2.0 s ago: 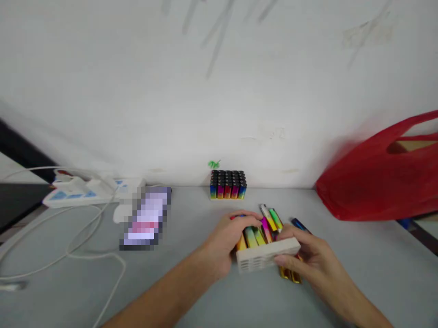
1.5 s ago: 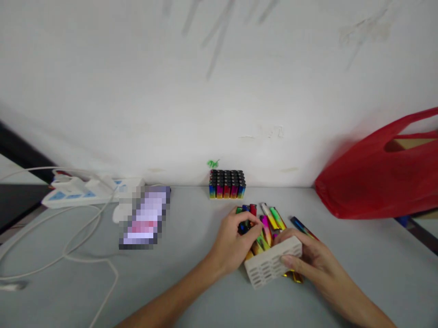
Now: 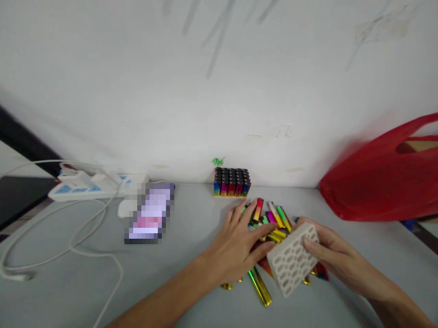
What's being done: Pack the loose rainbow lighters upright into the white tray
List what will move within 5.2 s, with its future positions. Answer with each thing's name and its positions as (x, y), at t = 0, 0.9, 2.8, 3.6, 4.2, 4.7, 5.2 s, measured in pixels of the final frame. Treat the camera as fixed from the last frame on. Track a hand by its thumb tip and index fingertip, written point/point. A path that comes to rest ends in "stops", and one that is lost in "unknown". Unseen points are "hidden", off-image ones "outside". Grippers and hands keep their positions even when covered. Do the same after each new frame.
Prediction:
white plastic tray: (294, 260) (308, 234) hidden (211, 261) (216, 264) (216, 264) (220, 265)
bunch of loose rainbow lighters: (268, 244) (274, 248) (280, 236) stops
gold rainbow lighter: hidden hidden hidden (242, 261) (242, 262) (240, 265) (251, 250)
left hand: (272, 245)/(279, 226) (274, 265)/(287, 253) unknown
right hand: (298, 240)/(292, 240) (315, 213)/(309, 222) (240, 267)/(233, 249) (237, 260)/(239, 253) (243, 258)/(241, 256) (241, 262)/(242, 260) (242, 256)/(245, 257)

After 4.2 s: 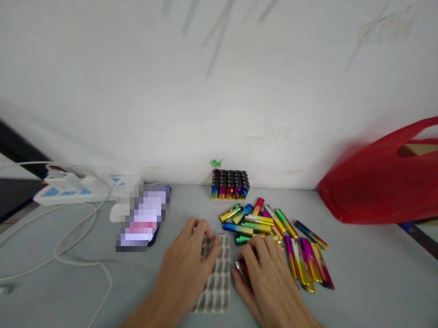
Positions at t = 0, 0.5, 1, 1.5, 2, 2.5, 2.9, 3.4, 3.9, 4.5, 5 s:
white plastic tray: (214, 273) (213, 273) (218, 274) (229, 281) stops
gold rainbow lighter: (241, 270) (239, 273) (250, 257) (269, 247) (264, 258) (270, 253) (268, 259) (266, 261) (267, 259) (261, 268) (261, 267)
left hand: (213, 236)/(212, 243) (207, 235)/(207, 241) (211, 238)/(211, 244) (218, 243)/(219, 251) (221, 242)/(221, 252) (222, 242)/(223, 224) (237, 264)/(237, 222) (231, 255)/(232, 219) (216, 238)/(220, 229) (226, 250)/(230, 242) (224, 245)/(226, 244)
right hand: (242, 265)/(239, 263) (239, 270)/(241, 267) (240, 264)/(243, 265) (275, 227)/(271, 271) (264, 233)/(267, 285) (270, 231)/(268, 282) (264, 236)/(262, 284) (264, 237)/(260, 284) (266, 237)/(263, 283) (257, 249)/(268, 292) (257, 249)/(267, 290)

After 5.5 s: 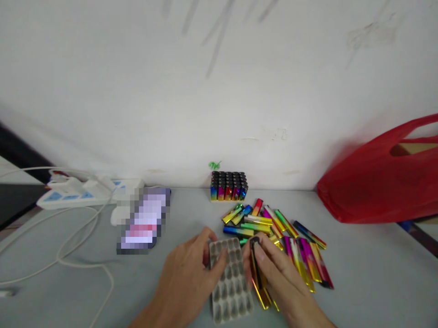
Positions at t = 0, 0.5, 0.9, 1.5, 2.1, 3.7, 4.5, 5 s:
white plastic tray: (230, 281) (233, 292) (234, 297) (232, 293) (227, 293) (231, 291) stops
gold rainbow lighter: (255, 251) (235, 248) (225, 250) (217, 255) stops
green-gold lighter: (232, 214) (232, 214) (232, 214) (230, 216) (225, 215) (257, 250) (251, 245) (229, 251)
left hand: (221, 250)/(217, 251) (234, 263)/(222, 257) (230, 267)/(219, 262) (228, 268)/(220, 259) (227, 268)/(215, 253) (228, 266)/(220, 256) (227, 267)/(220, 256) (229, 270)/(226, 262)
right hand: (254, 246)/(244, 257) (233, 252)/(231, 244) (211, 255)/(222, 255) (237, 217)/(232, 218) (225, 223)/(219, 219) (253, 232)/(261, 268) (250, 229)/(237, 246) (230, 256)/(226, 250)

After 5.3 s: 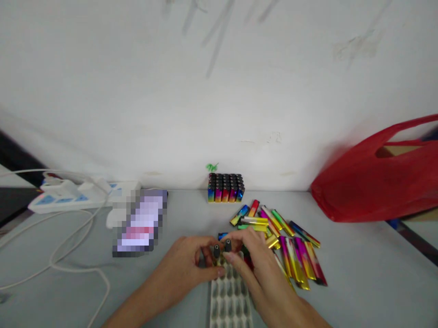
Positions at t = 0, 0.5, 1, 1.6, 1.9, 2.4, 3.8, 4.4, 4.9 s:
blue-gold lighter: (227, 236) (227, 236) (231, 236) (230, 244) (234, 247) (236, 241) (251, 252) (235, 240) (231, 245)
left hand: (226, 272)/(224, 262) (226, 272)/(223, 267) (224, 277)/(221, 267) (224, 279)/(221, 268) (225, 282)/(221, 271) (224, 282)/(220, 271) (224, 266)/(219, 261) (225, 267)/(221, 258) (227, 267)/(223, 255)
right hand: (229, 255)/(223, 248) (225, 262)/(219, 256) (236, 244)/(228, 237) (233, 246)/(225, 244) (234, 249)/(231, 246) (237, 243)/(232, 243) (246, 232)/(254, 271) (237, 242)/(227, 248) (232, 245)/(226, 247)

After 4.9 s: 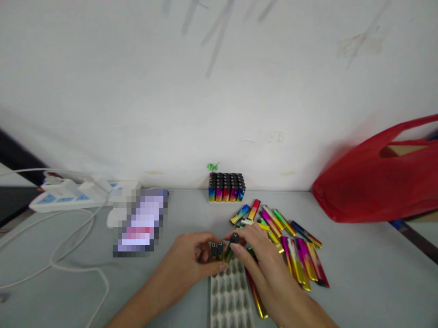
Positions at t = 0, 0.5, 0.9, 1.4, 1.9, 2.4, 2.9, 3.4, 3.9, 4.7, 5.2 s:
red-gold lighter: (257, 292) (257, 292) (257, 292) (255, 273) (265, 218) (262, 210) (254, 235) (257, 233) (259, 234) (260, 243) (248, 241)
left hand: (228, 267)/(223, 255) (229, 264)/(223, 260) (227, 264)/(219, 262) (225, 262)/(216, 261) (224, 262)/(216, 261) (232, 278)/(223, 228) (232, 263)/(231, 228) (232, 262)/(237, 246) (232, 261)/(237, 247) (232, 262)/(237, 246) (233, 263)/(237, 241)
right hand: (233, 245)/(227, 247) (244, 255)/(238, 244) (251, 269)/(260, 270) (248, 254)/(252, 257) (267, 205)/(267, 214) (269, 203)/(269, 208) (252, 223)/(245, 220) (256, 217)/(251, 247) (259, 216)/(258, 250) (254, 226)/(263, 260) (249, 229)/(241, 244)

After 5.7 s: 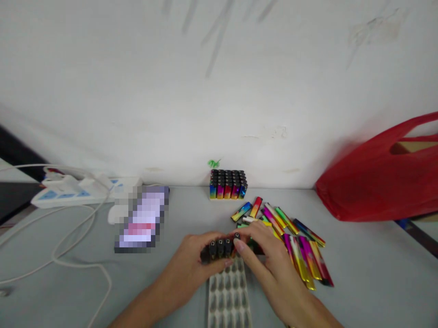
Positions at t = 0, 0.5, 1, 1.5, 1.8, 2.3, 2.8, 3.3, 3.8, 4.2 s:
green-gold lighter: (252, 241) (251, 241) (253, 236) (252, 226) (257, 233) (263, 244) (256, 239) (242, 242) (241, 250) (241, 250)
green-gold lighter: (244, 229) (244, 229) (244, 229) (244, 229) (244, 229) (244, 229) (244, 229) (244, 229) (244, 229) (246, 238)
left hand: (234, 262)/(235, 252) (236, 262)/(239, 249) (236, 259)/(238, 252) (236, 260)/(237, 254) (236, 259)/(237, 253) (236, 258)/(237, 252) (236, 260)/(238, 254) (236, 260)/(237, 253) (236, 263)/(239, 247) (231, 275)/(239, 237)
right hand: (236, 242)/(231, 246) (254, 245)/(247, 240) (247, 237)/(248, 233) (250, 229)/(242, 228) (255, 224)/(250, 243) (256, 226)/(263, 262) (259, 223)/(246, 243) (243, 238)/(239, 245) (259, 233)/(250, 228) (250, 239)/(245, 233)

